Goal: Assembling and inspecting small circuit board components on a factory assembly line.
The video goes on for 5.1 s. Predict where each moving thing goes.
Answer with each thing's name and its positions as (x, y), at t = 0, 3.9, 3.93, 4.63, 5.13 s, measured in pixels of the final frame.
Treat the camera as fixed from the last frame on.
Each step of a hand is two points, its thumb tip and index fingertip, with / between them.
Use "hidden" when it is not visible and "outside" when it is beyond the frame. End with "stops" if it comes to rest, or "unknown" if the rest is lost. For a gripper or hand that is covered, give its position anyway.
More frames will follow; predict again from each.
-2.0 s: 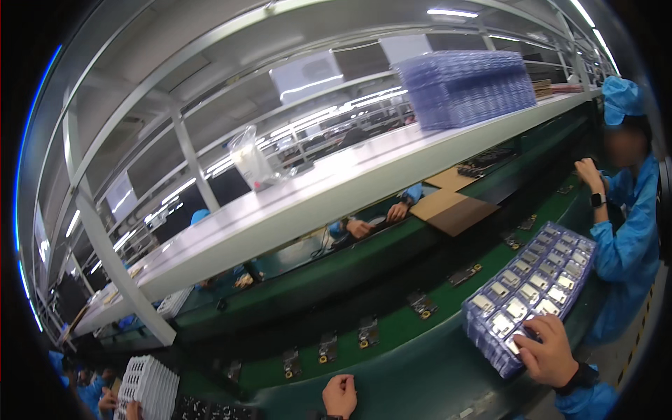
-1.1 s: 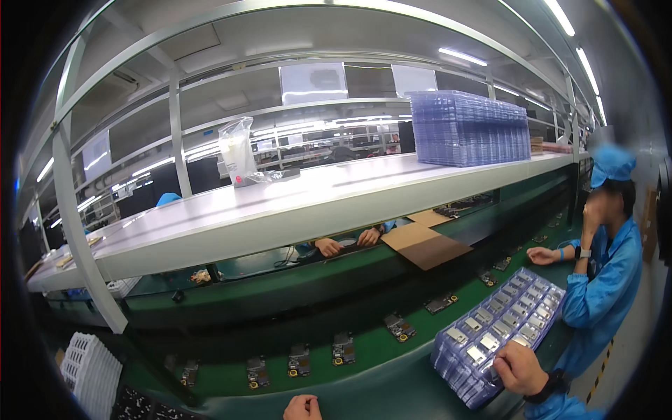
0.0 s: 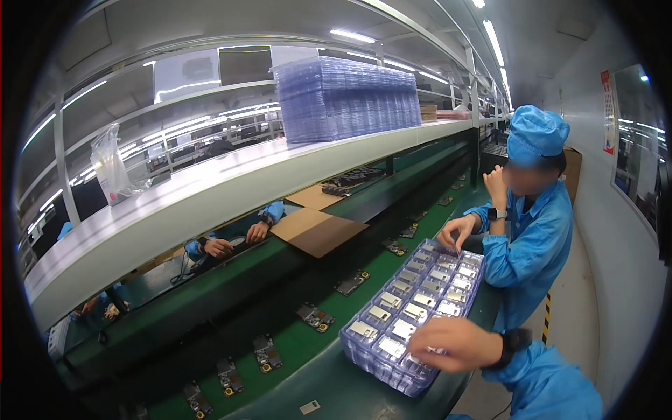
right hand: (422, 360)/(413, 354) outside outside outside outside

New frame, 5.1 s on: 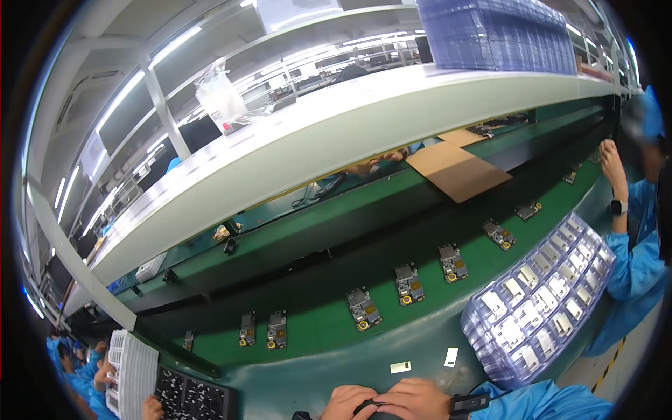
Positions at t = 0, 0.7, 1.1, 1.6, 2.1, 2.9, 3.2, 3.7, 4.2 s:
circuit board with yellow ring: (276, 330) (276, 330) (300, 342) (362, 405) (358, 407) (353, 406) (351, 405) (350, 402) (347, 417)
small metal shield cover: (386, 400) (384, 404) (373, 398) (371, 401) (368, 403) (365, 406) (363, 407) (363, 405) hidden
left hand: (375, 403)/(374, 399) (289, 345)/(274, 343) (288, 353)/(279, 345) (361, 412)/(363, 397) (361, 416)/(361, 400) (359, 411)/(358, 400) (358, 411)/(355, 403) (358, 410)/(354, 403) (357, 417)/(352, 412)
right hand: (385, 411)/(382, 405) (392, 410)/(392, 408) (392, 403)/(384, 397) (397, 410)/(382, 403) (391, 410)/(379, 403) (387, 413)/(375, 407) (387, 415)/(375, 406) (384, 409)/(373, 402) outside/(370, 415)

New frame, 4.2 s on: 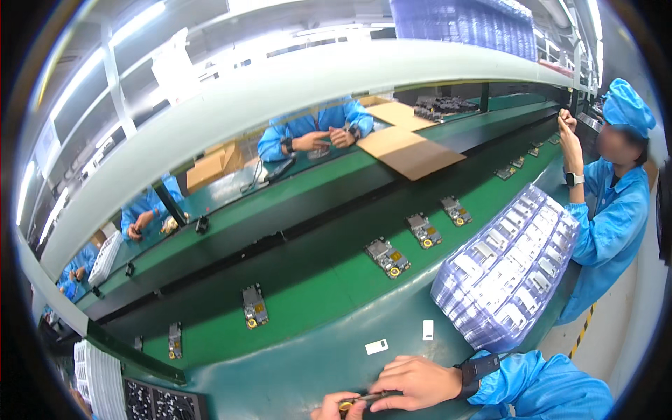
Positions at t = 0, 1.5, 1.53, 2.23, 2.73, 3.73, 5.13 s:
circuit board with yellow ring: (363, 400) (374, 269) stops
circuit board with yellow ring: (254, 306) (254, 306) (254, 306) (279, 289) (353, 358) (335, 376) (336, 386)
small metal shield cover: hidden (355, 389) (355, 389) (353, 387) (359, 385) (367, 394) (362, 401)
left hand: (363, 400)/(357, 396) (355, 394)/(360, 384) (356, 396)/(361, 387) (276, 310)/(254, 313) (306, 376)/(304, 365) (344, 398)/(348, 387) (350, 400)/(344, 393)
right hand: (375, 404)/(377, 395) (361, 382)/(354, 377) (361, 381)/(354, 375) (368, 392)/(360, 390) (382, 386)/(378, 380) (378, 396)/(369, 388) (377, 397)/(367, 397)

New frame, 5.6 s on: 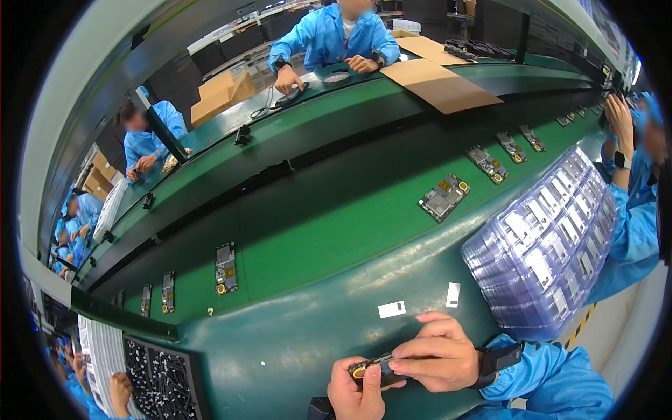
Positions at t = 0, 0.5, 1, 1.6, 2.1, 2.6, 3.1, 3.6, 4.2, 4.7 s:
circuit board with yellow ring: (378, 370) (379, 373) (353, 296) (367, 210) stops
circuit board with yellow ring: (226, 268) (226, 268) (226, 268) (226, 268) (226, 268) (243, 257) (344, 374) (334, 384) (337, 382) (331, 386)
small metal shield cover: (392, 309) (392, 309) (382, 317) (369, 327) (367, 348) (365, 369) (352, 361) (348, 374) (346, 373) (341, 382)
left hand: (375, 367)/(370, 359) (379, 369)/(371, 363) (297, 335)/(272, 311) (339, 355)/(333, 337) (342, 372)/(344, 371) (244, 275)/(229, 276) (326, 374)/(324, 354) (324, 385)/(321, 365) (322, 384)/(321, 367) (325, 385)/(314, 374)
right hand: (406, 367)/(395, 362) (401, 369)/(401, 358) (359, 269)/(353, 273) (378, 331)/(374, 323) (354, 384)/(343, 369) (375, 371)/(372, 366) (380, 369)/(367, 370) (375, 375)/(359, 372) (375, 376)/(356, 372) (371, 384)/(349, 383)

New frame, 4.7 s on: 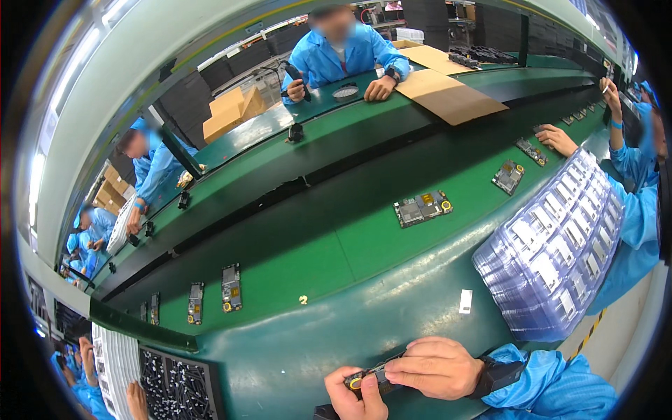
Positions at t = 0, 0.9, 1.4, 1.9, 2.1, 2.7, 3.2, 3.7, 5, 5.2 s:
circuit board with yellow ring: (373, 378) (373, 375) (372, 379) (386, 369) (374, 374) (369, 214) stops
circuit board with yellow ring: (231, 287) (231, 287) (231, 287) (231, 287) (231, 287) (231, 287) (231, 287) hidden hidden (379, 348)
left hand: (368, 377)/(358, 368) (380, 372)/(364, 367) (380, 375)/(363, 369) (383, 373)/(378, 367) (377, 383)/(376, 369) (335, 350)/(326, 336) (388, 361)/(383, 345) (427, 303)/(422, 288) (338, 300)/(342, 289) (372, 350)/(371, 335)
right hand: (411, 374)/(392, 374) (400, 364)/(406, 353) (398, 366)/(402, 353) (401, 378)/(400, 367) (391, 386)/(398, 380) (417, 335)/(409, 322) (418, 343)/(416, 329) (423, 327)/(423, 319) (423, 335)/(419, 328) (433, 349)/(428, 345)

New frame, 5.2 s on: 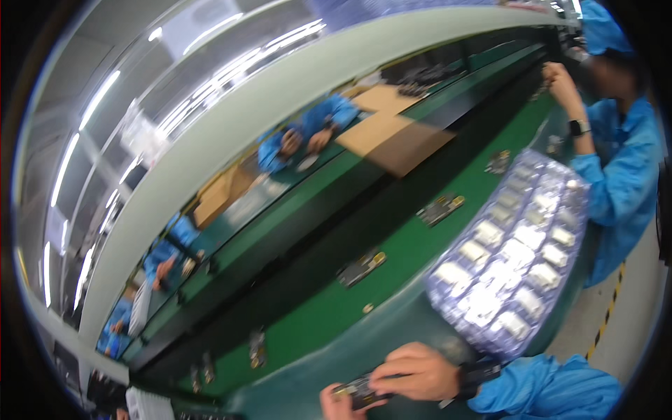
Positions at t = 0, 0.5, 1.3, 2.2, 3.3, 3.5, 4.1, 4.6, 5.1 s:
circuit board with yellow ring: (360, 392) (367, 404) (369, 399) (366, 395) (369, 401) (355, 352) (342, 276) stops
left hand: (344, 393)/(345, 381) (362, 408)/(359, 395) (372, 404)/(370, 391) (372, 397)/(369, 390) (372, 400)/(367, 393) (307, 386)/(302, 375) (330, 394)/(324, 384) (333, 385)/(328, 377) (337, 391)/(352, 391)
right hand: (388, 388)/(376, 385) (390, 400)/(380, 400) (395, 396)/(382, 392) (395, 397)/(380, 389) (379, 408)/(385, 398) (352, 346)/(352, 353) outside (442, 302)/(430, 290) outside

